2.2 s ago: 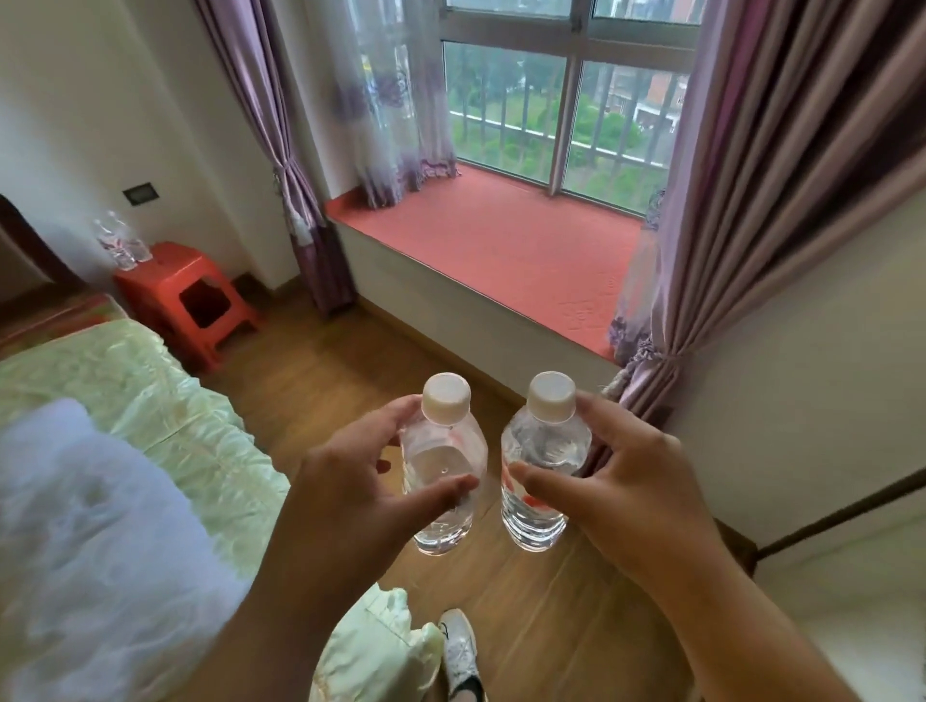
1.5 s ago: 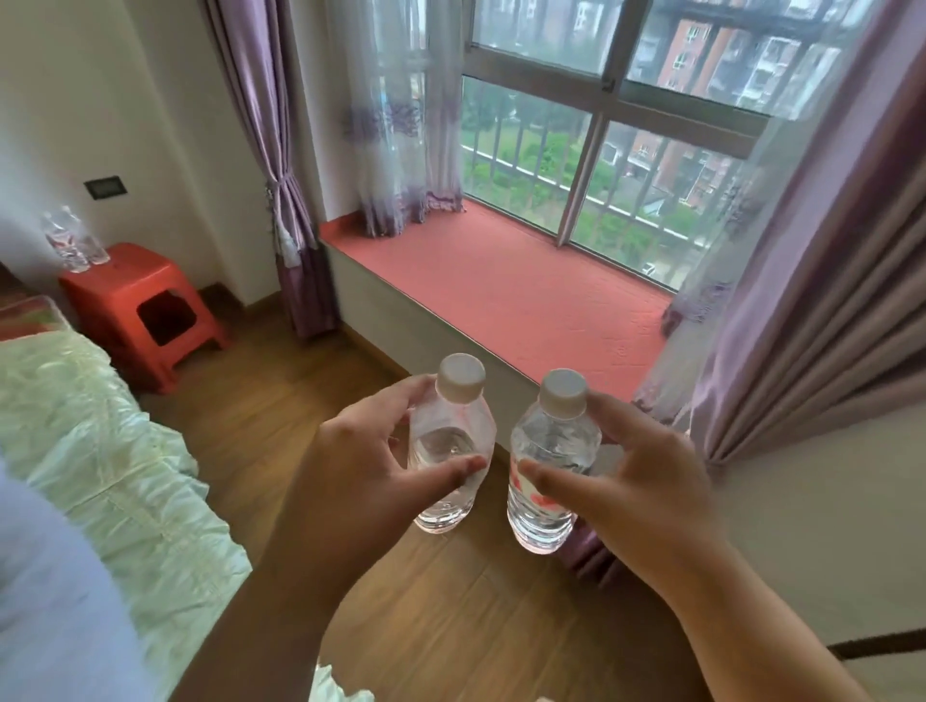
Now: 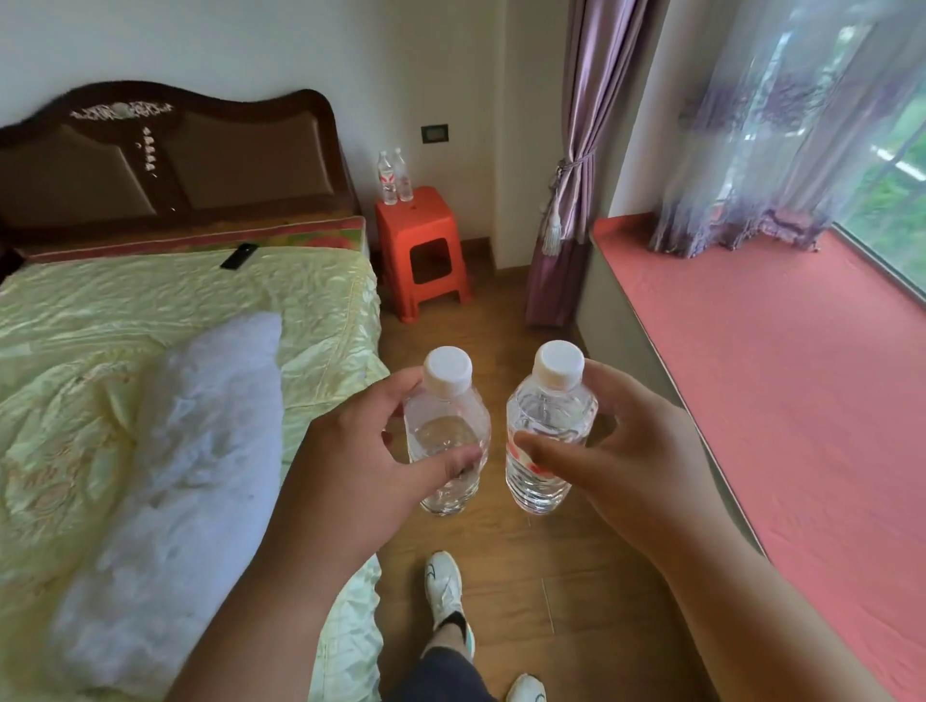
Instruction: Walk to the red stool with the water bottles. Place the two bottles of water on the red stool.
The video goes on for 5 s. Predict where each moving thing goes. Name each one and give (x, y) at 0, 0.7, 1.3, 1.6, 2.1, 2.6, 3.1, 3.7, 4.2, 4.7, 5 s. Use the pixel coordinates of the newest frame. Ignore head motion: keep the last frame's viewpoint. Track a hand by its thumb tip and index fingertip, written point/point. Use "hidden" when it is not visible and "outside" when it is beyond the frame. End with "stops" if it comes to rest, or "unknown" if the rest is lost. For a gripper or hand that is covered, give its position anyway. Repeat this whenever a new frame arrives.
clear water bottle with white cap: (447, 431) (444, 261) (393, 222) (400, 179) (413, 163) (399, 108) (387, 105) (382, 121) (383, 166) (394, 194) (400, 199)
water bottle with red label: (547, 428) (485, 218) (432, 154) (442, 105) (444, 89) (416, 44) (411, 38) (408, 59) (412, 111) (414, 145) (414, 150)
left hand: (484, 464)/(440, 377) (443, 231)/(420, 181) (401, 177)/(377, 140) (417, 125)/(394, 100) (426, 106)/(406, 89) (400, 60)/(387, 43) (394, 56)/(381, 44) (387, 81)/(377, 67) (383, 133)/(377, 125) (391, 164)/(386, 157) (394, 170)/(388, 162)
right hand: (520, 448)/(548, 367) (473, 238)/(499, 187) (426, 175)/(435, 142) (435, 126)/(442, 98) (439, 107)/(442, 86) (412, 60)/(420, 41) (406, 52)/(409, 38) (406, 74)/(408, 59) (411, 122)/(412, 114) (415, 153)/(413, 148) (415, 158)/(413, 152)

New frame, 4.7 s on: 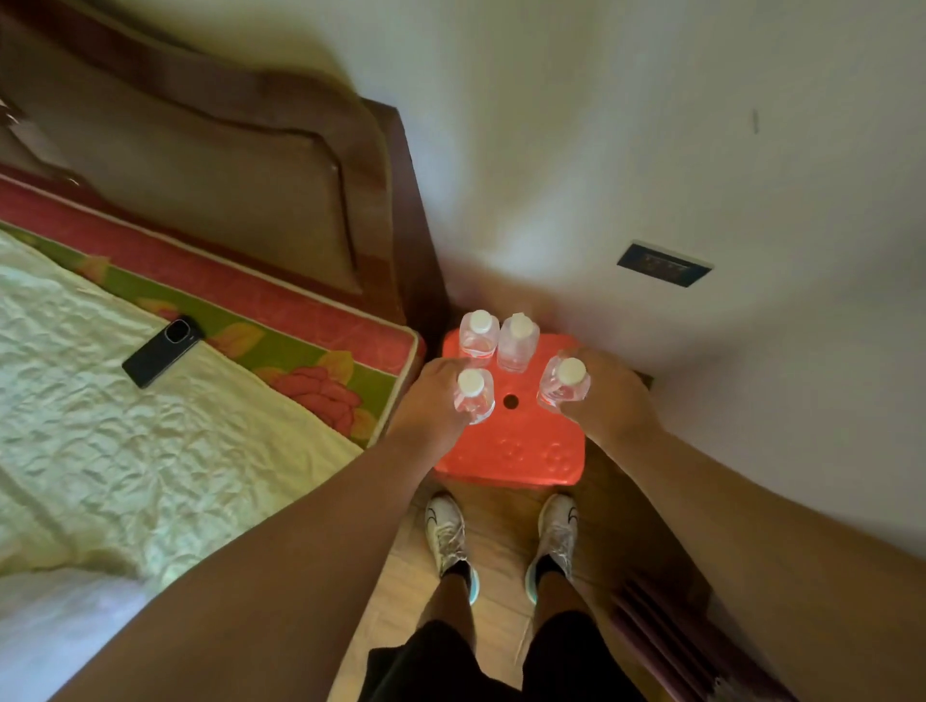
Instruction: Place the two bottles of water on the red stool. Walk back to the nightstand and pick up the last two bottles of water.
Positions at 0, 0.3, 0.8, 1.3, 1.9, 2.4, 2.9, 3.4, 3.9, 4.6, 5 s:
water bottle with red label: (563, 382) (563, 365) (558, 359) (556, 363) (574, 380) (574, 380) hidden hidden hidden hidden hidden
left hand: (471, 414)/(473, 368) (481, 404)/(482, 359) (474, 402)/(480, 358) (481, 416)/(483, 364) (458, 326)/(425, 286) outside/(163, 571) unknown
right hand: (555, 398)/(562, 368) (555, 376)/(561, 357) (563, 371)/(556, 349) (558, 388)/(561, 338) (511, 316)/(528, 256) (475, 552)/(446, 314) unknown

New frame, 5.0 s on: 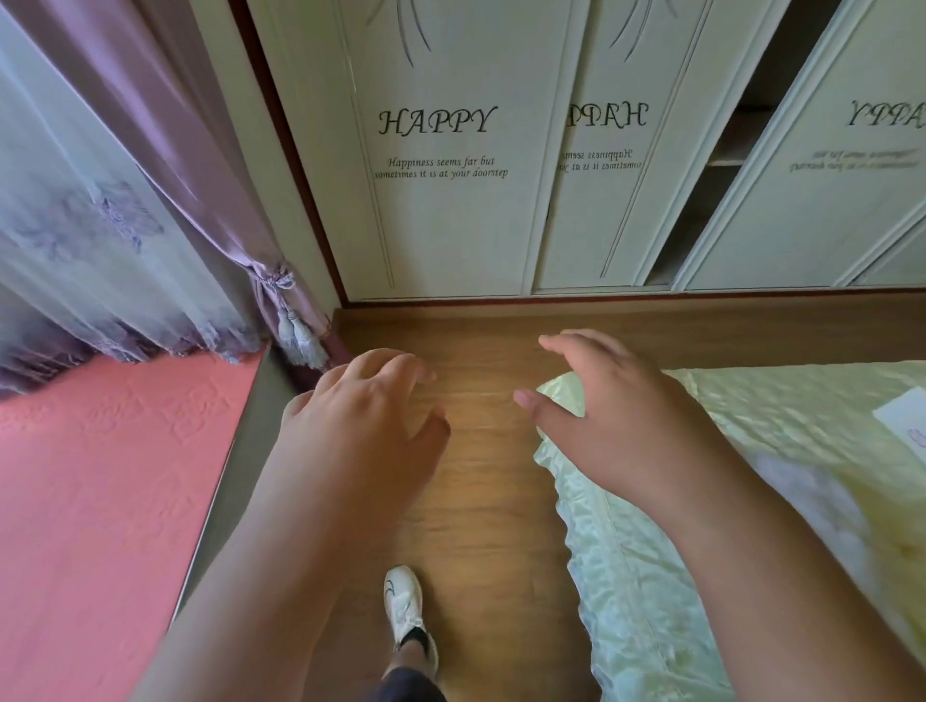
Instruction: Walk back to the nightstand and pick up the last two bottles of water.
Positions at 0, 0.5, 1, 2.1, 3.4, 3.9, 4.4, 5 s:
left hand: (444, 403)/(437, 368) (355, 204)/(355, 188) (338, 148)/(334, 132) (515, 17)/(518, 9) (700, 9)/(710, 5) (803, 22)/(816, 22) (874, 12)/(890, 11) outside
right hand: (523, 384)/(541, 329) (414, 209)/(445, 184) (389, 148)/(413, 133) (538, 29)/(567, 23) (716, 22)/(751, 28) (816, 35)/(856, 44) (868, 29)/(906, 42) outside

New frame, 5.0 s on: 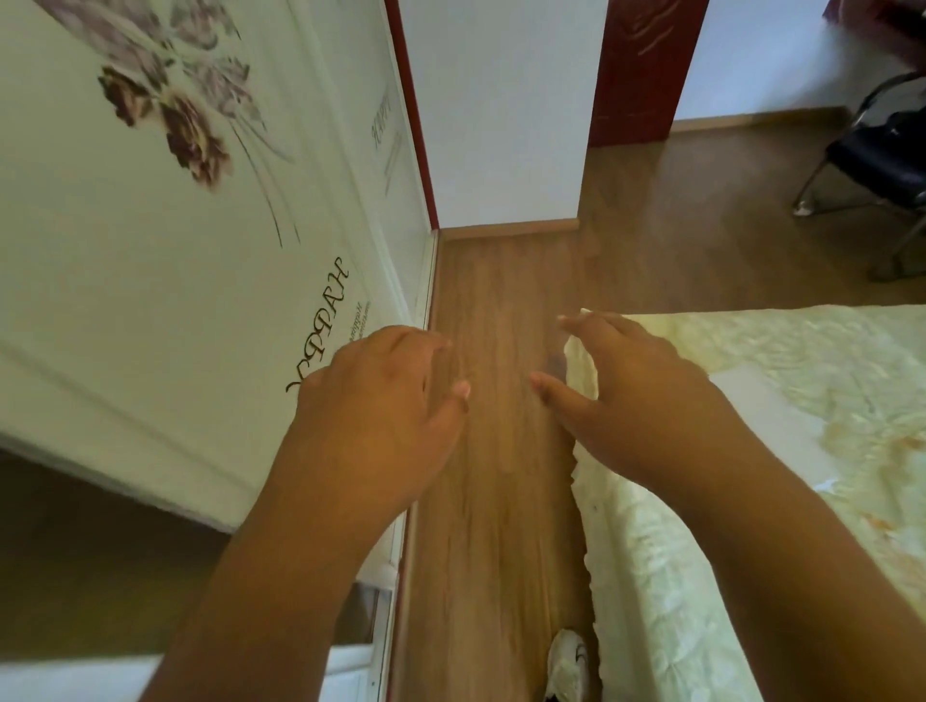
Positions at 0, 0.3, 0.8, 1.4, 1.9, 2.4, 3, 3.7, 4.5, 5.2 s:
left hand: (467, 371)/(448, 325) (516, 303)/(495, 273) (497, 184)/(489, 169) (427, 126)/(422, 117) (430, 71)/(422, 67) (483, 43)/(472, 40) outside outside outside outside
right hand: (523, 370)/(556, 312) (547, 290)/(566, 248) (531, 180)/(560, 158) (461, 126)/(487, 111) (451, 73)/(466, 65) (502, 39)/(515, 34) outside outside outside outside

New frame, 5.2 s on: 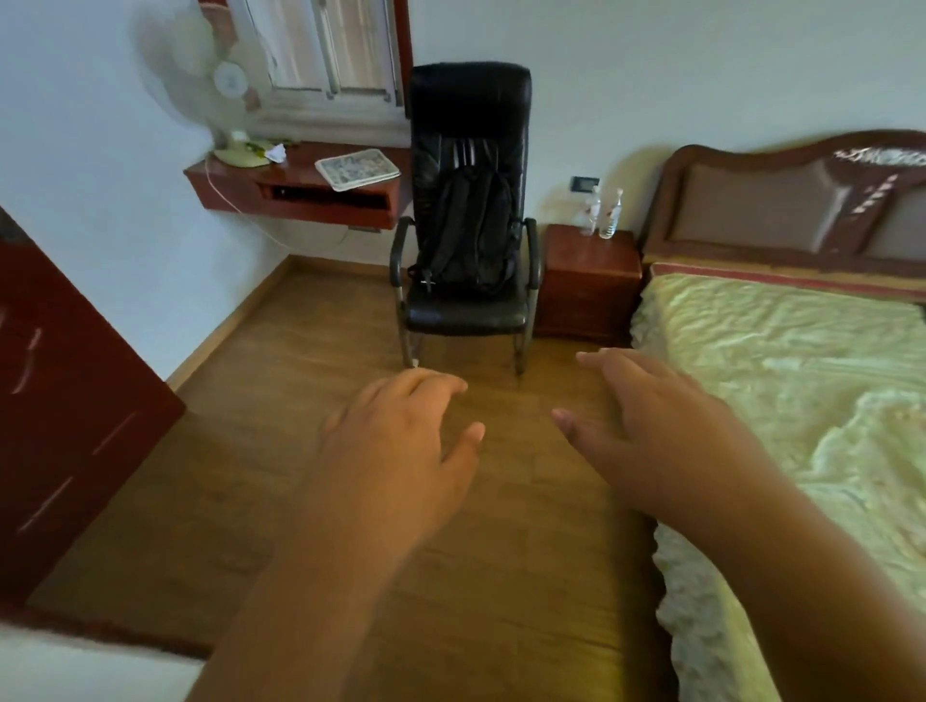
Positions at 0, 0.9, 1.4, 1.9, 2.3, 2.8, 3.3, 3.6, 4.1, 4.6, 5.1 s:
left hand: (488, 416)/(474, 365) (630, 199)/(615, 181) (628, 161)/(621, 152) (612, 120)/(610, 111) (621, 105)/(616, 97) (659, 97)/(653, 92) (660, 90)/(658, 86) (640, 95)/(639, 92) (628, 105)/(623, 103) (609, 164)/(601, 165) (599, 198)/(584, 195)
right hand: (549, 403)/(576, 337) (661, 207)/(678, 182) (674, 170)/(693, 157) (649, 137)/(672, 129) (664, 117)/(679, 111) (692, 101)/(700, 97) (685, 94)/(698, 90) (660, 106)/(673, 105) (646, 114)/(653, 116) (631, 170)/(638, 174) (616, 197)/(628, 203)

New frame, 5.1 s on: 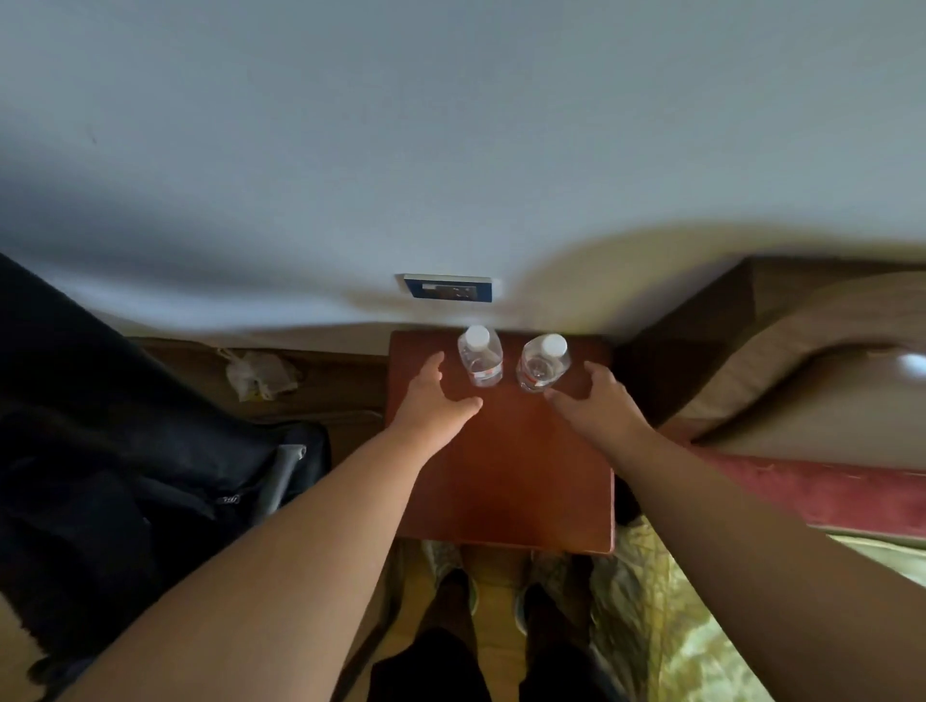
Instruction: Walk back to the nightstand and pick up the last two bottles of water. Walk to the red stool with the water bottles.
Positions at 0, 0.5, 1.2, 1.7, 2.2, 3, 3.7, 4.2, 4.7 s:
water bottle with red label: (543, 363) (543, 363) (579, 373) hidden hidden hidden hidden hidden hidden
left hand: (483, 403)/(442, 351) (508, 380)/(494, 346) (514, 376)/(470, 311) unknown
right hand: (542, 392)/(588, 363) (520, 377)/(541, 362) (554, 381)/(602, 347) unknown

